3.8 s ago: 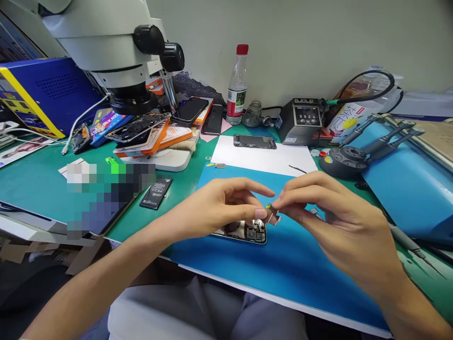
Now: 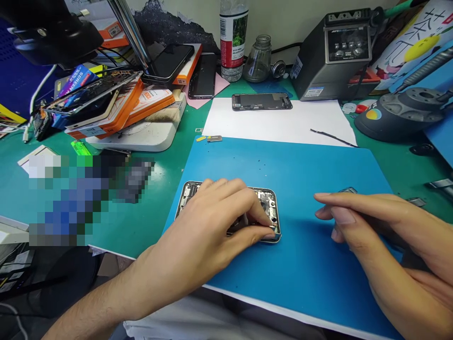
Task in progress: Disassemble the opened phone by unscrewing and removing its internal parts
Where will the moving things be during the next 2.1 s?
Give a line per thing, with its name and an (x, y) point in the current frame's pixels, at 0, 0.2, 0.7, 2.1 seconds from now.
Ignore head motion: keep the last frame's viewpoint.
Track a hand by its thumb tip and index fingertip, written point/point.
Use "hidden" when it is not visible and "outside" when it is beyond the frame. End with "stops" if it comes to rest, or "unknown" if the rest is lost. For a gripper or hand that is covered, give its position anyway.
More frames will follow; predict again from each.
left hand: (272, 227)/(264, 231) (269, 224)/(264, 230) (270, 227)/(266, 230) (264, 219)/(258, 222)
right hand: (335, 212)/(319, 198) (331, 214)/(317, 199) (329, 212)/(314, 199) (296, 246)/(276, 235)

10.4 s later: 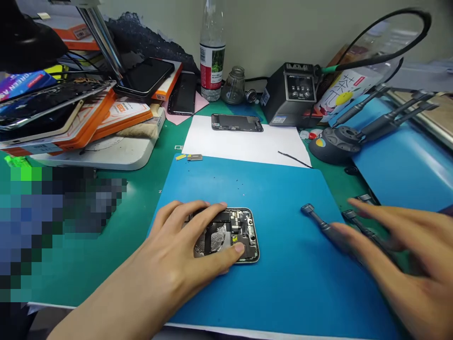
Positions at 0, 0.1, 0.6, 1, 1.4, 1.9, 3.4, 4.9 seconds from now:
dark gray precision screwdriver: (335, 236) (336, 233) (340, 208) (337, 210) (346, 213) (343, 221) (361, 239) (361, 239)
silver-gray precision screwdriver: (374, 238) (374, 238) (374, 238) (374, 238) hidden hidden (442, 233) (275, 171)
left hand: (210, 248)/(246, 244) (215, 247)/(248, 241) (233, 246)/(256, 240) (234, 249)/(257, 244) (240, 256)/(257, 242) (233, 252)/(255, 242) (230, 247)/(255, 244) (234, 255)/(256, 244)

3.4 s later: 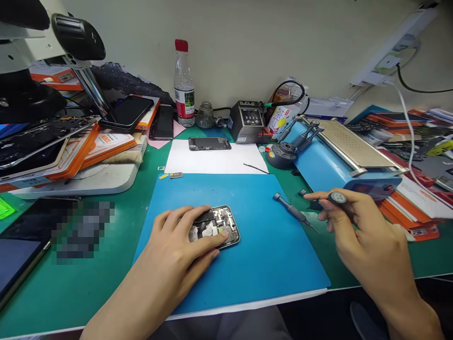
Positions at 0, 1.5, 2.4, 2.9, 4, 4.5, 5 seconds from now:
silver-gray precision screwdriver: (327, 203) (232, 177) (237, 221) (234, 220) (236, 221) (246, 220) (256, 220)
left hand: (209, 241)/(228, 236) (212, 246)/(228, 234) (220, 253)/(226, 238) (213, 243)/(223, 241) stops
right hand: (327, 202)/(320, 195) (231, 169)/(233, 164) (236, 211)/(241, 186) stops

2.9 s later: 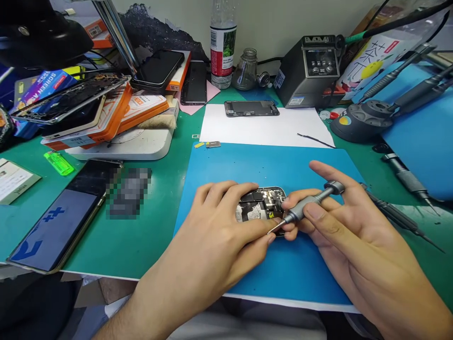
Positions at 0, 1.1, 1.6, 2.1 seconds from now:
silver-gray precision screwdriver: (306, 207) (309, 208) (332, 211) (363, 214)

